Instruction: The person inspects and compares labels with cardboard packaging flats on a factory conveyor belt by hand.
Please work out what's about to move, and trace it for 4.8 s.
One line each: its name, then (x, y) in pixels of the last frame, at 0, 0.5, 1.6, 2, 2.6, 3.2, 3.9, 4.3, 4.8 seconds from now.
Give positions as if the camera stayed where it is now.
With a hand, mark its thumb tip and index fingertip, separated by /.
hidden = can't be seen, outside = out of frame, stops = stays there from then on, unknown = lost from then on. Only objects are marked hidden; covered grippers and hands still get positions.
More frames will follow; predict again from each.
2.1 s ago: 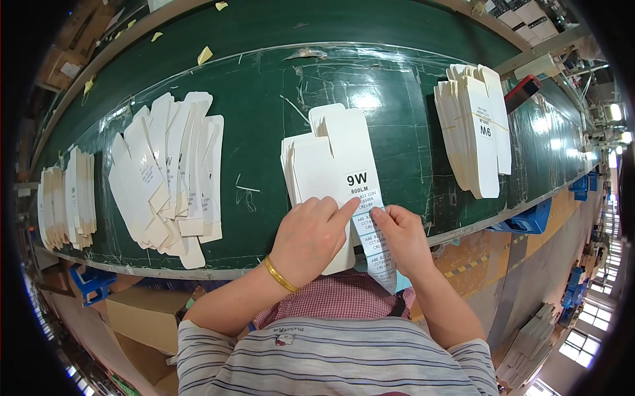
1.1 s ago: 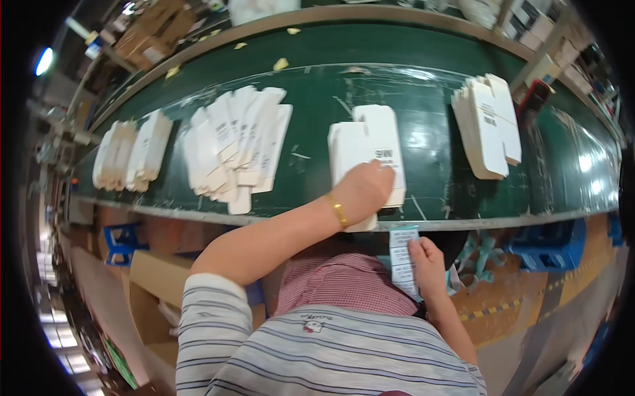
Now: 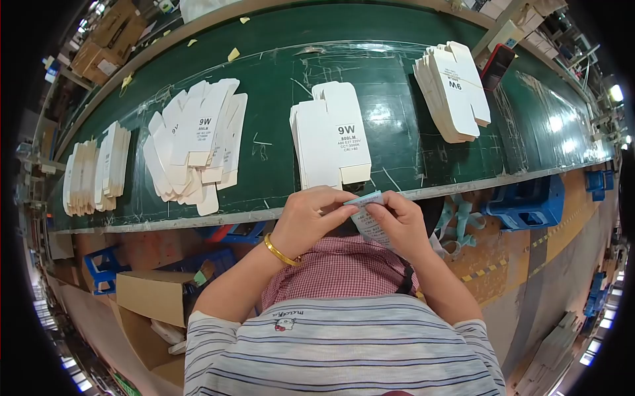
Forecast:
blue-backed label strip: (369, 218) (362, 200) (359, 179) (359, 181) (367, 239) (369, 258) (357, 257) (360, 255) (361, 262)
white 9W carton flat: (333, 142) (333, 142) (333, 142) (333, 142) (333, 142) (315, 132) (255, 124) (254, 124) (248, 114)
left hand: (352, 212)/(354, 198) (337, 170)/(342, 157) (326, 163)/(341, 142) (330, 159)/(344, 140) (327, 172)/(343, 156) (314, 160)/(317, 153) (261, 163)/(263, 147) (262, 156)/(262, 148) (252, 140)/(250, 139)
right hand: (370, 209)/(368, 207) (367, 184)/(370, 197) (361, 156)/(356, 172) (362, 159)/(358, 175) (382, 221)/(375, 229) (370, 248)/(360, 242) (357, 248)/(349, 242) (361, 247)/(352, 241) (357, 252)/(350, 243)

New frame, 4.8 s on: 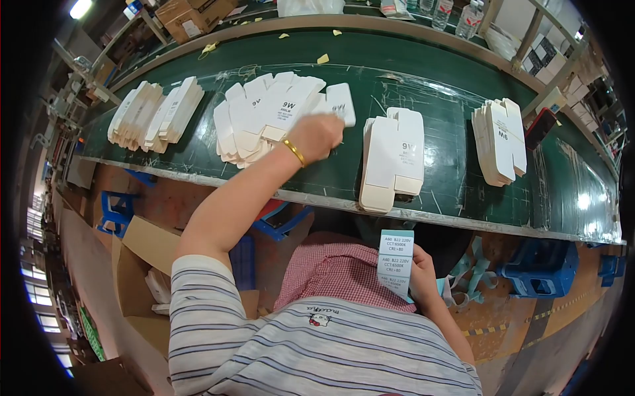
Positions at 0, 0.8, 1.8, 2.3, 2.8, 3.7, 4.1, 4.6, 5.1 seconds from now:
blue-backed label strip: (396, 263) (393, 255) (416, 231) (408, 206) (410, 189) (409, 185) (409, 188) (403, 228) (411, 241)
white 9W carton flat: (325, 114) (246, 106) stops
left hand: (332, 132)/(331, 131) (362, 244)/(371, 208) (409, 219)/(416, 210) (389, 166)/(396, 153) (382, 169)/(398, 155) (385, 166)/(403, 151) (388, 164)/(408, 153) (388, 170)/(403, 161) (402, 180)/(410, 171)
right hand: (395, 254)/(390, 245) (398, 246)/(391, 243) (413, 222)/(411, 219) (415, 186)/(407, 197) (413, 173)/(404, 182) (414, 167)/(403, 178) (414, 169)/(403, 180) (415, 215)/(401, 220) (416, 231)/(411, 223)

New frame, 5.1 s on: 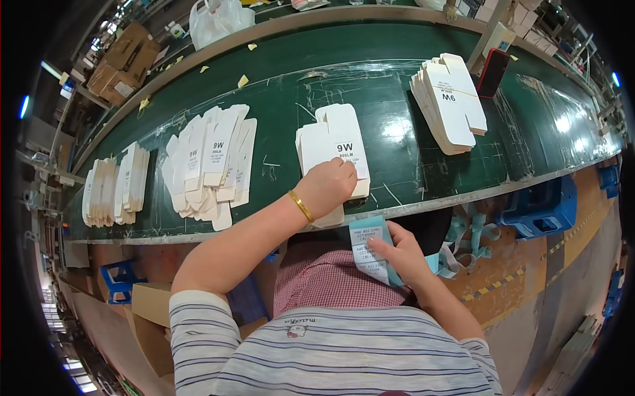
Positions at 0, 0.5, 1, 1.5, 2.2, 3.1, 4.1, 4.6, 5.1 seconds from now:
blue-backed label strip: (369, 248) (361, 238) (359, 239) (352, 219) (352, 195) (353, 194) (368, 250) (367, 256) (349, 234)
white 9W carton flat: (331, 158) (210, 151) (210, 151) (210, 151) (210, 151) (210, 151) (210, 151) (210, 151) hidden
white 9W carton flat: hidden (334, 159) (334, 159) (334, 159) (334, 159) (334, 159) (334, 159) (304, 137) (209, 152)
left hand: (345, 187)/(351, 174) (226, 178)/(227, 164) (344, 230)/(349, 216) (334, 197)/(337, 190) (320, 182)/(332, 165) (324, 179)/(336, 159) (341, 185)/(346, 165) (286, 170)/(289, 162) (319, 236)/(320, 210)
right hand: (370, 238)/(366, 229) (362, 231)/(367, 235) (358, 230)/(357, 225) (353, 210)/(355, 217) (355, 175)/(350, 185) (355, 174)/(349, 186) (369, 235)/(363, 242) (363, 240)/(358, 241) (348, 228)/(351, 229)

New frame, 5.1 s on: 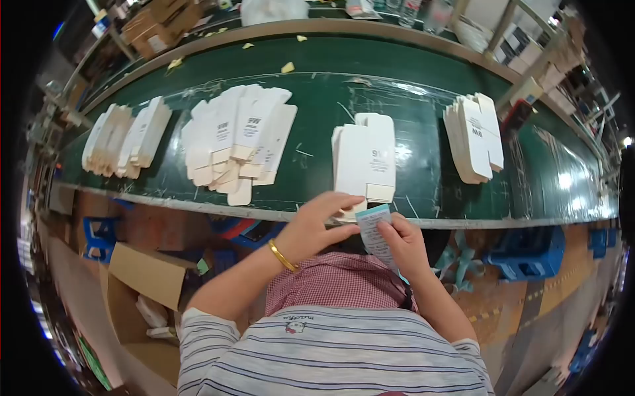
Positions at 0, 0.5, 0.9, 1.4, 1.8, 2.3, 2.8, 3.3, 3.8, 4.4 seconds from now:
blue-backed label strip: (376, 233) (383, 228) (381, 217) (381, 199) (379, 199) (378, 195) (379, 196) (380, 198) (376, 229) (378, 265)
left hand: (355, 227)/(361, 202) (373, 214)/(377, 203) (370, 189)/(374, 180) (353, 177)/(367, 165) (354, 179)/(370, 163) (355, 177)/(371, 161) (356, 176)/(373, 161) (358, 177)/(375, 161) (359, 177)/(377, 161) (375, 188)/(378, 178)
right hand: (378, 226)/(377, 228) (384, 219)/(383, 220) (384, 206)/(381, 213) (386, 183)/(378, 192) (384, 180)/(375, 192) (385, 178)/(375, 188) (385, 178)/(375, 187) (385, 181)/(375, 191) (393, 215)/(382, 221) (383, 254)/(378, 256)

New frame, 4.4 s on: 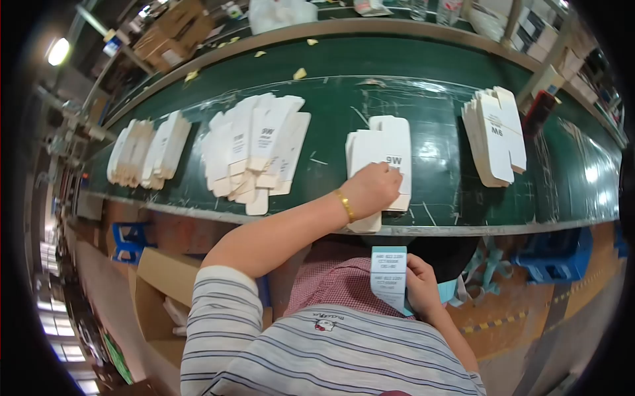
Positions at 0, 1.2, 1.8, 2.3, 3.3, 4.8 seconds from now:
blue-backed label strip: (389, 276) (399, 268) (403, 244) (396, 214) (396, 205) (395, 246)
white 9W carton flat: (380, 167) (229, 153) stops
left hand: (389, 195)/(392, 185) (387, 263)/(391, 236) (391, 226)/(397, 217) (373, 181)/(379, 165) (369, 185)/(386, 169) (374, 189)/(390, 175)
right hand: (395, 265)/(389, 267) (399, 269)/(416, 220) (403, 228)/(400, 230) (403, 198)/(396, 211) (402, 191)/(393, 200) (401, 236)/(394, 238)

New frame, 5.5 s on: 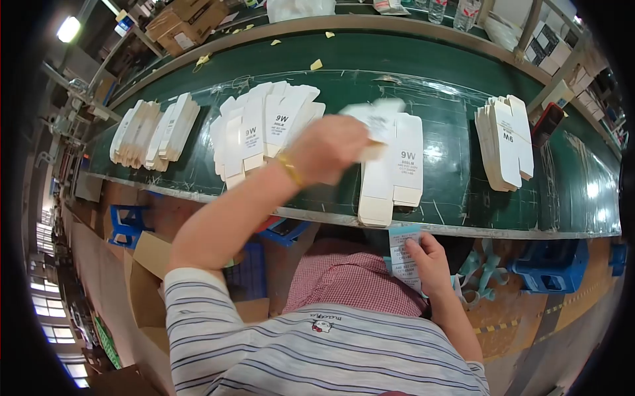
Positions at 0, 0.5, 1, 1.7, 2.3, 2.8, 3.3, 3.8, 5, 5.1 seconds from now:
blue-backed label strip: (405, 255) (401, 241) (410, 229) (409, 202) (408, 202) (409, 200) (408, 204) (407, 223) (404, 233) (406, 236)
white 9W carton flat: (363, 127) (248, 122) (248, 122) (248, 122) (248, 122) (248, 122) (248, 122) (248, 122) hidden hidden
left hand: (355, 155)/(361, 143) (390, 234)/(399, 215) (401, 214)/(406, 206) (378, 182)/(394, 167) (380, 180)/(397, 165) (382, 178)/(401, 161) (384, 178)/(406, 163) (387, 178)/(409, 164) (358, 209)/(368, 185) (390, 231)/(400, 210)
right hand: (407, 242)/(401, 236) (403, 235)/(402, 228) (413, 220)/(413, 227) (413, 185)/(404, 190) (412, 183)/(403, 190) (412, 182)/(403, 188) (412, 186)/(403, 193) (415, 218)/(409, 226) (410, 235)/(405, 233) (406, 239)/(406, 229)

